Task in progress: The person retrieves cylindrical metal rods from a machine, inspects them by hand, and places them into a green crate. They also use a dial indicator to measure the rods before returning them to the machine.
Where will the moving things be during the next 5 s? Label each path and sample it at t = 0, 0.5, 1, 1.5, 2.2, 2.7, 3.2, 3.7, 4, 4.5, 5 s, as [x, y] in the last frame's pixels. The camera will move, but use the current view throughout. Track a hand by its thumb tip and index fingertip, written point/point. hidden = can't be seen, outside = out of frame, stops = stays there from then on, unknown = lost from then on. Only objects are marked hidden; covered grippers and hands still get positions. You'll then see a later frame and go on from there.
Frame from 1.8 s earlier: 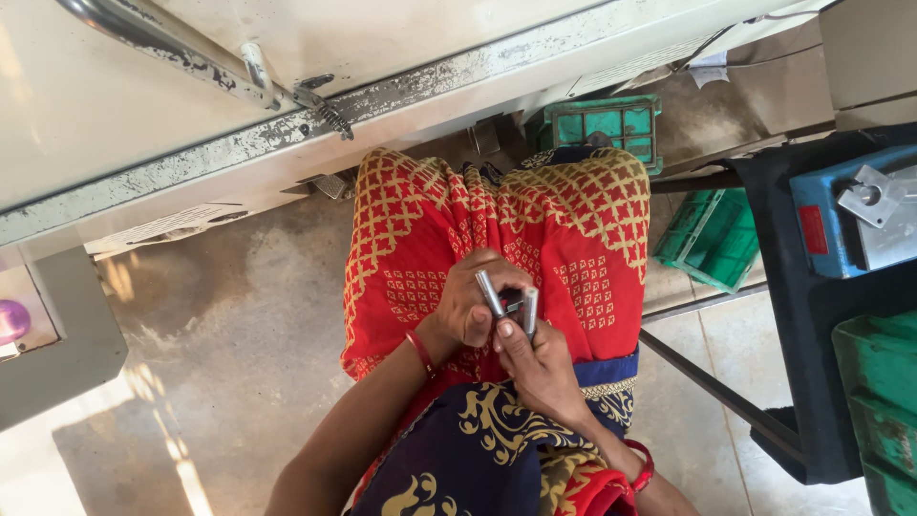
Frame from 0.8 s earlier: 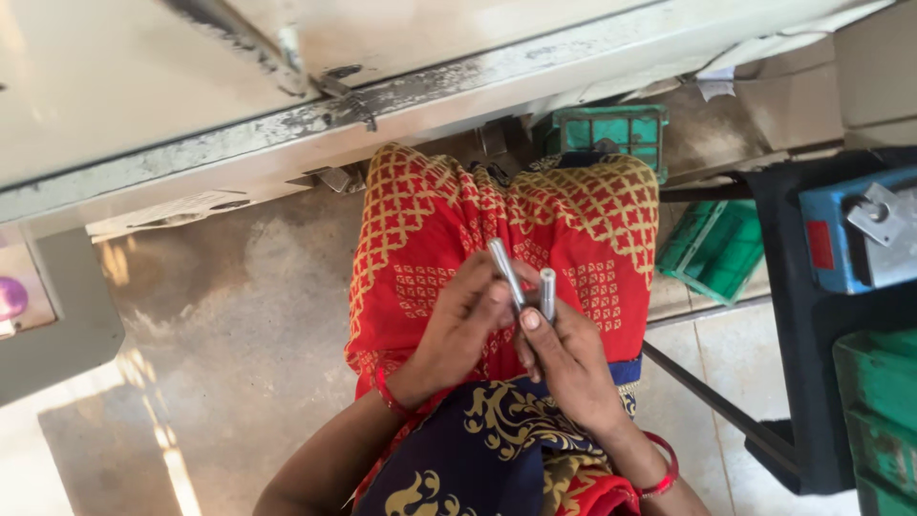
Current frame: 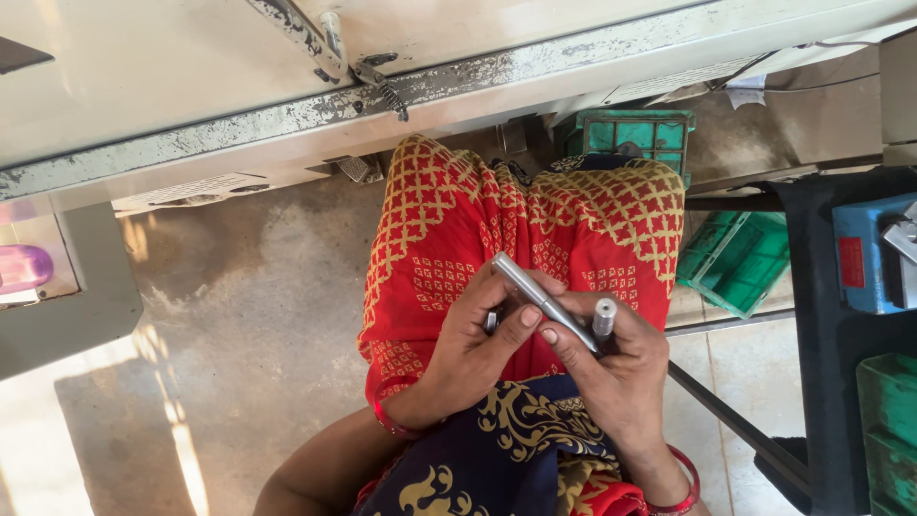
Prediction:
machined steel rod: [545, 302] [484, 270] [506, 290] [509, 300] [510, 303] [511, 304] [526, 310] stops
machined steel rod: [603, 321] [566, 293] [556, 313] [554, 307] [560, 319] [555, 322] [560, 294] [570, 290] [564, 292] [569, 293] [559, 291]
small metal snap gauge: [491, 321] [474, 323] [491, 347] hidden hidden hidden [519, 372] [503, 343] [494, 327] stops
left hand: [533, 313]/[547, 290] [472, 262]/[508, 249] [491, 279]/[542, 254] [493, 289]/[551, 259] [493, 287]/[560, 272] [500, 295]/[559, 294] [506, 294]/[576, 272] [515, 290]/[554, 262] [531, 308]/[552, 275] [530, 311]/[556, 268] [510, 293]/[549, 303]
right hand: [551, 330]/[559, 307] [567, 327]/[566, 281] [568, 348]/[573, 305] [568, 339]/[572, 306] [576, 352]/[576, 315] [571, 350]/[572, 321] [577, 323]/[575, 292] [574, 322]/[578, 277] [564, 325]/[574, 275] [586, 318]/[569, 280] [560, 324]/[565, 274]

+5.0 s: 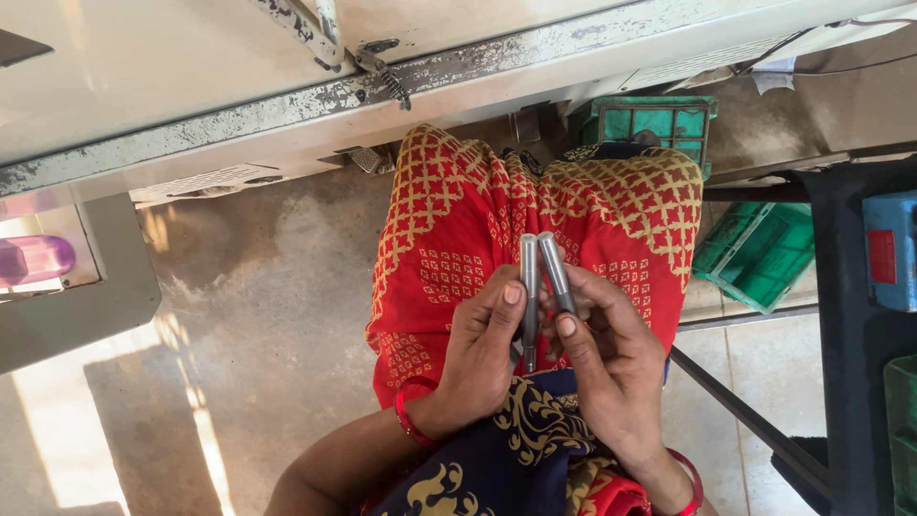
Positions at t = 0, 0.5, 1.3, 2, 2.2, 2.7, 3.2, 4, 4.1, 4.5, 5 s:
machined steel rod: [529, 302] [532, 289] [556, 298] outside [691, 313] [621, 362] [607, 347] [561, 311] [558, 312] [564, 318] [573, 313]
machined steel rod: [562, 287] [547, 284] [576, 310] outside [705, 310] [642, 362] [627, 349] [593, 310] [590, 310] [590, 311] [599, 308]
small metal snap gauge: [493, 325] [492, 325] [527, 324] [572, 331] [586, 326] hidden hidden hidden hidden [498, 306] [515, 307]
left hand: [510, 290]/[551, 298] [549, 313]/[549, 265] [577, 324]/[590, 288] [616, 330]/[639, 305] [639, 345]/[663, 287] [635, 373]/[681, 341] [626, 361]/[656, 329] [541, 274]/[567, 277] [541, 278]/[566, 278] [546, 291]/[569, 281] [581, 319]/[582, 275]
right hand: [563, 320]/[568, 269] [551, 324]/[559, 283] [566, 336]/[553, 319] outside/[900, 395] [681, 327]/[677, 315] [569, 338]/[578, 292] [564, 339]/[570, 291] [596, 346]/[603, 295] [601, 344]/[604, 295] [609, 337]/[601, 297] [608, 343]/[609, 293]

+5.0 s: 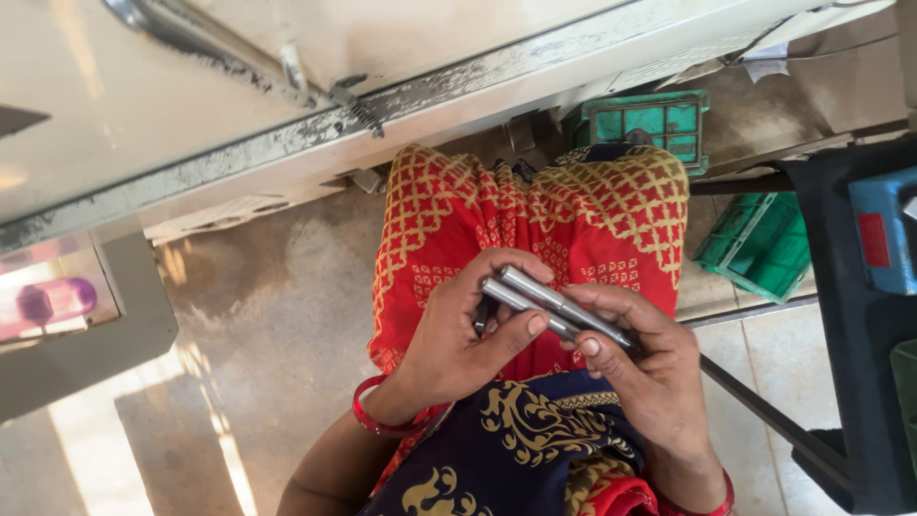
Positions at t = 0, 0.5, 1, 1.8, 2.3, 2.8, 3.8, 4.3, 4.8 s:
machined steel rod: [542, 314] [905, 322] outside hidden hidden hidden hidden hidden hidden
machined steel rod: [566, 307] outside outside hidden hidden hidden hidden hidden hidden
small metal snap gauge: [481, 314] [522, 281] [515, 280] [507, 280] [669, 304] [825, 329] [840, 326] stops
left hand: [545, 319]/[541, 276] [556, 286]/[566, 227] [494, 251]/[505, 223] [504, 266]/[523, 231] [658, 322]/[679, 286] [609, 319]/[626, 291] [565, 312]/[579, 290] [592, 319]/[605, 292] [589, 322]/[602, 295]
right hand: [581, 340]/[579, 290] [869, 356]/[826, 343] outside outside [641, 334]/[609, 333] [822, 348]/[790, 334] outside outside outside

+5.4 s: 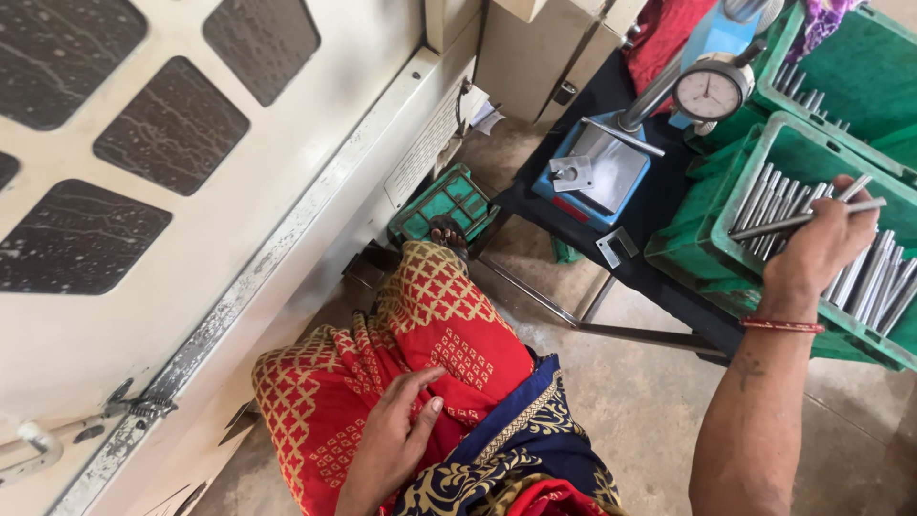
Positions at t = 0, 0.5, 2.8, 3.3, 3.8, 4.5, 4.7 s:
plain steel rod blank: [828, 205] hidden hidden hidden hidden [356, 401] [353, 407]
plain steel rod blank: [807, 218] hidden hidden hidden hidden [358, 391] [354, 397]
left hand: [438, 398]/[437, 368] [418, 406]/[417, 373] unknown
right hand: [829, 200]/[845, 182] [803, 203]/[790, 198] outside outside outside outside outside

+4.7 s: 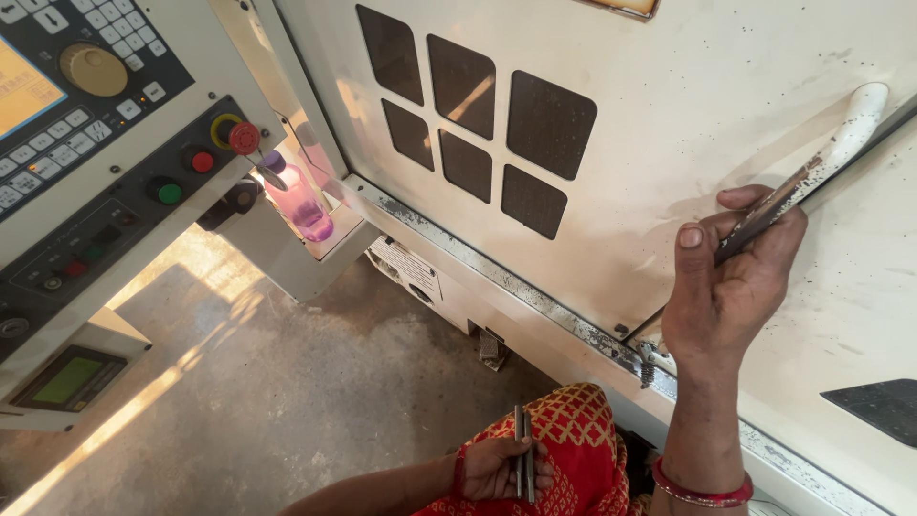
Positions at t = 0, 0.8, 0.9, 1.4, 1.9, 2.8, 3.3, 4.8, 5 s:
plain steel rod blank: [519, 451] [531, 430] [533, 434] [588, 426] [599, 420] [594, 351] [707, 272] [439, 143] [503, 86]
plain steel rod blank: [529, 456] [543, 432] [543, 437] [602, 430] [614, 424] [699, 482] [715, 367] [567, 288] [527, 272]
sliding machine door with warning labels: [559, 115] [559, 115] [559, 115] [559, 115] [559, 115] [559, 115] [612, 151] [311, 16] [311, 16]
sliding machine door with dark windows: [853, 322] [853, 322] [853, 322] [853, 322] [853, 322] [853, 322] outside hidden hidden
left hand: [527, 435]/[542, 453] [541, 426]/[551, 427] [548, 437]/[557, 435] [589, 401]/[608, 418] [596, 385]/[621, 401] [627, 371]/[643, 374] [746, 293]/[727, 299] [428, 82]/[440, 90] [505, 74]/[512, 75]
right hand: [692, 220]/[731, 209] [660, 344]/[659, 328] [618, 401]/[617, 382] [643, 454]/[636, 419] [628, 481]/[655, 426] [686, 460]/[678, 457] [735, 343]/[686, 349] [560, 302]/[552, 282] [531, 271]/[523, 250]

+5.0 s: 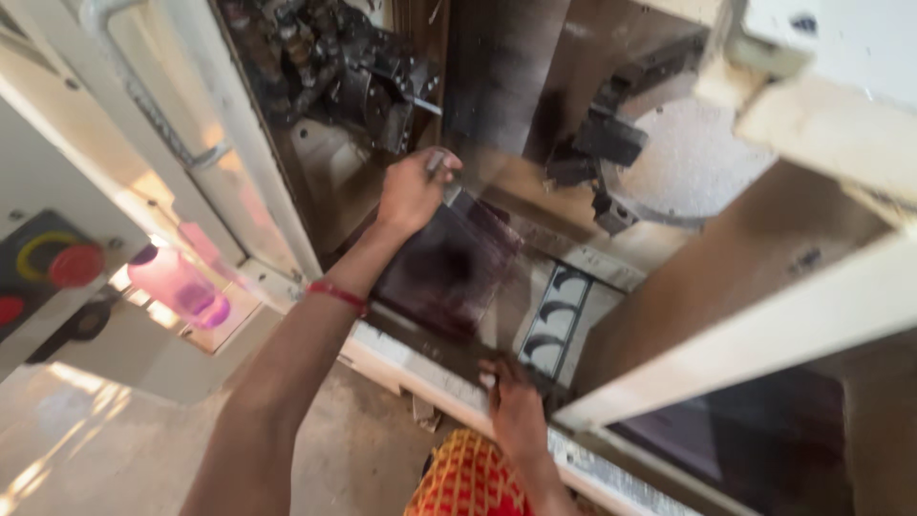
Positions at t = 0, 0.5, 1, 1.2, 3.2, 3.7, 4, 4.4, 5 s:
plain steel rod blank: [441, 175] [419, 106] [405, 307] [412, 285] [420, 270] [419, 270] [416, 268] [415, 267] [592, 502]
plain steel rod blank: [490, 383] [500, 394] [499, 317] [517, 134] hidden hidden hidden hidden hidden
machined steel rod: [424, 105] [458, 102] [415, 300] [419, 273] [419, 246] [416, 247] [416, 248] [418, 252] [605, 479]
left hand: [443, 163]/[450, 161] [457, 107]/[461, 111] [402, 310]/[427, 288] [410, 296]/[427, 265] [419, 273]/[424, 233] [418, 276]/[424, 236] [416, 273]/[420, 235] [421, 264]/[422, 245] [622, 499]/[618, 458]
right hand: [495, 381]/[483, 355] [500, 390]/[498, 363] [500, 310]/[518, 292] [528, 120]/[566, 120] unknown

